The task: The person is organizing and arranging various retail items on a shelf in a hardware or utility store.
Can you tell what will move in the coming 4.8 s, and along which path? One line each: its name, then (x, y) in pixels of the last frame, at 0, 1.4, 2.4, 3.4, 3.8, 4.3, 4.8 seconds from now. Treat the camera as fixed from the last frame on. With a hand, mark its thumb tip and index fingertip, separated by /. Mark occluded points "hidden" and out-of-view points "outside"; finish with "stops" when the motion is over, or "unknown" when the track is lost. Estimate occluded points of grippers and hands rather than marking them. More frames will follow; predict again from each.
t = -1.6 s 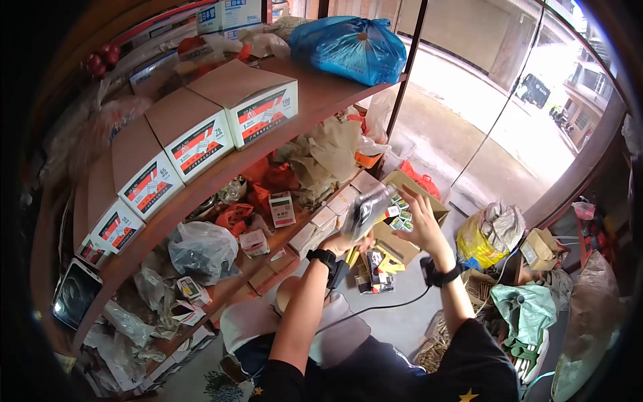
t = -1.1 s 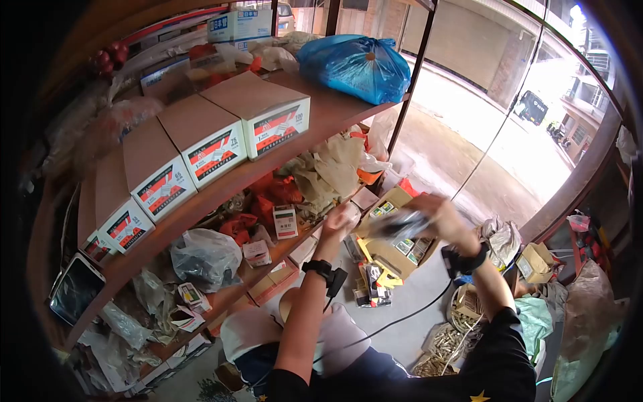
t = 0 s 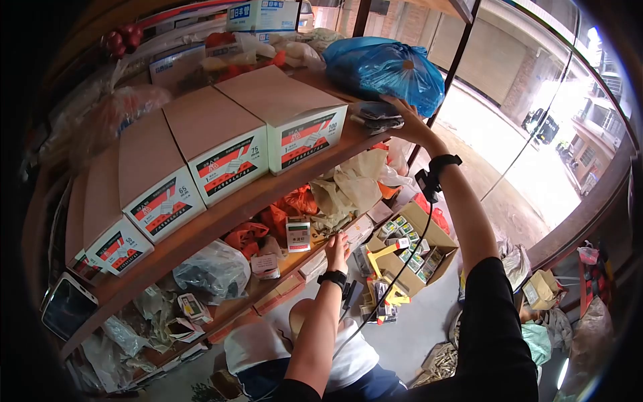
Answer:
wrapped paintbrush with yellow handle: hidden hidden (381, 292) (394, 225) (407, 282) (414, 261) (380, 111)
left hand: (340, 230)/(344, 231) (339, 232)/(342, 232) (357, 229)/(359, 232) (399, 252)/(397, 250) (403, 272)/(409, 272) (381, 256)/(393, 243) (364, 249)/(351, 227)
right hand: (387, 129)/(380, 98) (413, 247)/(414, 245) (390, 292)/(389, 299) (386, 283)/(392, 267) (433, 267)/(429, 240) (433, 264)/(427, 255) (406, 111)/(402, 104)

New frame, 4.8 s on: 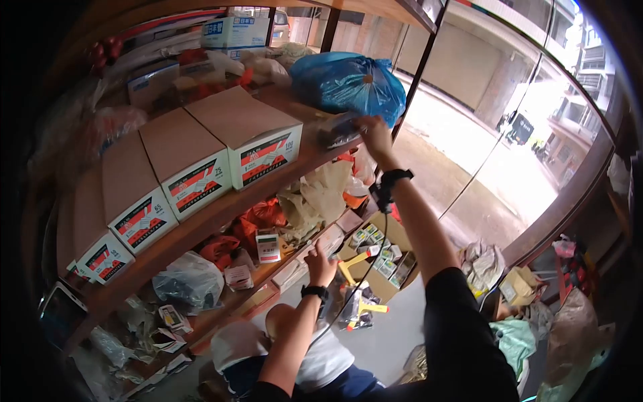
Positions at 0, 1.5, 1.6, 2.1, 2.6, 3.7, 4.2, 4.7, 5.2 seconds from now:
wrapped paintbrush with yellow handle: (363, 306) (357, 303) (358, 302) (357, 299) (401, 286) (407, 220) (329, 116) (338, 116) (338, 116)
left hand: (331, 258)/(317, 237) (332, 243)/(335, 244) (333, 244)/(336, 245) (328, 247)/(331, 248) (339, 247)/(339, 248) (331, 236)/(347, 234) (330, 234)/(344, 232) (319, 237)/(327, 237) (324, 236)/(330, 237)
right hand: (364, 124)/(359, 118) (356, 313)/(355, 316) (357, 312)/(356, 315) (356, 308)/(357, 310) (405, 298)/(407, 298) (421, 221)/(421, 208) (358, 114)/(346, 103) (383, 254)/(383, 253) (354, 311)/(350, 320)

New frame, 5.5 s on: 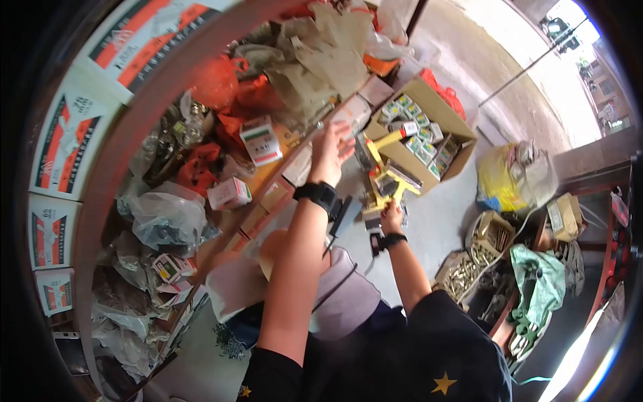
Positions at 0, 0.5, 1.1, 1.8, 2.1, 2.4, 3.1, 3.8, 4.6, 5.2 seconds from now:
wide wrapped paintbrush with yellow handle: (401, 179) (394, 175) (379, 141) (538, 29) outside outside hidden hidden hidden hidden
bunch of wrapped paintbrushes with red-tipped handles: hidden hidden hidden hidden hidden (384, 211) (384, 211) (386, 211) (390, 222) (481, 193)
left hand: (337, 120)/(345, 121) (387, 146)/(394, 153) (374, 130)/(373, 129) (334, 121)/(344, 124) (328, 119)/(339, 124) (328, 119)/(338, 123) (325, 114)/(338, 121) (333, 113)/(342, 122) (329, 116)/(339, 125) (318, 137)/(329, 142)
right hand: (393, 196)/(389, 201) (469, 169)/(455, 173) (376, 170)/(389, 138) (542, 56)/(540, 56) unknown

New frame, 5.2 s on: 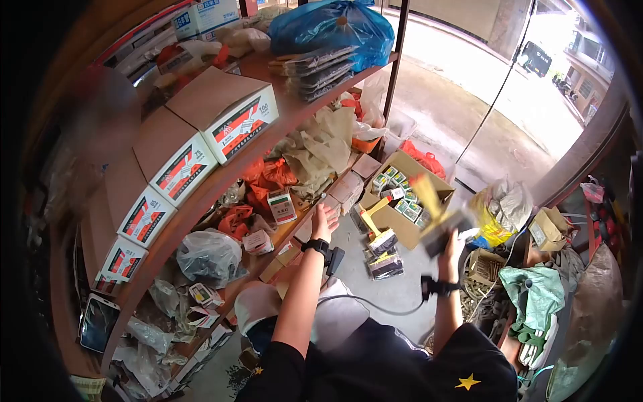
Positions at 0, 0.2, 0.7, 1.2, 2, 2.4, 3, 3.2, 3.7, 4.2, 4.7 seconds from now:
bunch of wrapped paintbrushes with red-tipped handles: (443, 224) (450, 100) (276, 60) (269, 69) (273, 73) stops
bunch of wide yellow paintbrushes with red tips: hidden hidden hidden hidden (378, 237) (378, 237) (377, 235) (373, 229) (367, 221) (362, 212) (356, 217)
left hand: (322, 201)/(330, 206) (316, 202)/(325, 206) (310, 203)/(321, 205) (315, 201)/(324, 203) (312, 203)/(320, 205) (335, 195)/(340, 199) (343, 189)/(348, 192) (348, 186)/(353, 190) (347, 186)/(351, 190) (347, 187)/(353, 193) (353, 185)/(357, 190)
right hand: (454, 225)/(453, 220) (451, 110)/(454, 97) (281, 78)/(296, 61) (284, 86)/(284, 63) (383, 192)/(389, 184) (390, 256)/(390, 258) (372, 249)/(378, 250) (374, 237)/(371, 237) (360, 235)/(360, 230) (372, 217)/(379, 220) (355, 230)/(364, 231)

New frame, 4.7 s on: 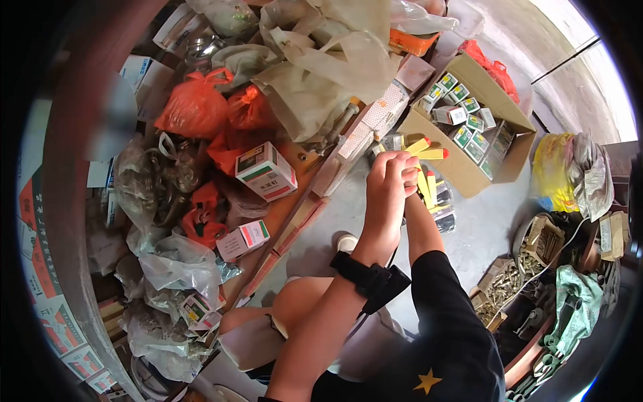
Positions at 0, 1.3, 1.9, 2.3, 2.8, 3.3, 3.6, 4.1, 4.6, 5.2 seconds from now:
bunch of wide yellow paintbrushes with red tips: (397, 153) (453, 298) (402, 328) (491, 320) (572, 308) hidden hidden hidden hidden hidden
left hand: (402, 152)/(410, 154) (409, 262)/(434, 217) (316, 279)/(382, 244) (387, 331)/(387, 274) (441, 344)/(478, 281) (391, 301)/(447, 221) (366, 298)/(428, 224) (363, 269)/(419, 214) (389, 245)/(433, 202) (339, 226)/(372, 200)
right hand: (394, 166)/(407, 166) (523, 351)/(528, 296) (398, 375)/(431, 342) (503, 325)/(517, 303) (527, 329)/(556, 291) unknown

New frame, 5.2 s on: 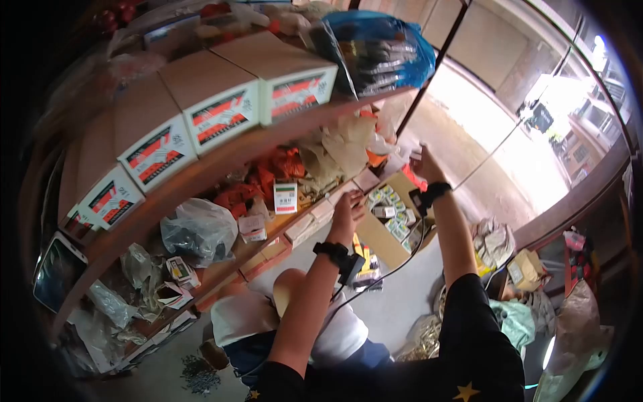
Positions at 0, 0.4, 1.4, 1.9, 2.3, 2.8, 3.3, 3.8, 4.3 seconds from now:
bunch of black-bristled paintbrushes in clear sleeves: (367, 273) (367, 273) (369, 260) (367, 254) (376, 250) (436, 229) (438, 236) (423, 221) (410, 217)
left hand: (350, 188)/(358, 190) (369, 202)/(373, 206) (372, 192)/(377, 199) (375, 195)/(378, 201) (376, 199)/(378, 204) (401, 210)/(391, 221) (407, 203)/(415, 200) (388, 195)/(396, 196) (374, 190)/(381, 192)
right hand: (420, 139)/(411, 149) (377, 279)/(378, 287) (368, 262)/(370, 264) (365, 258)/(366, 259) (382, 256)/(385, 261) (441, 246)/(442, 252) (435, 265)/(440, 252) (449, 239)/(440, 223) (416, 227)/(417, 212)

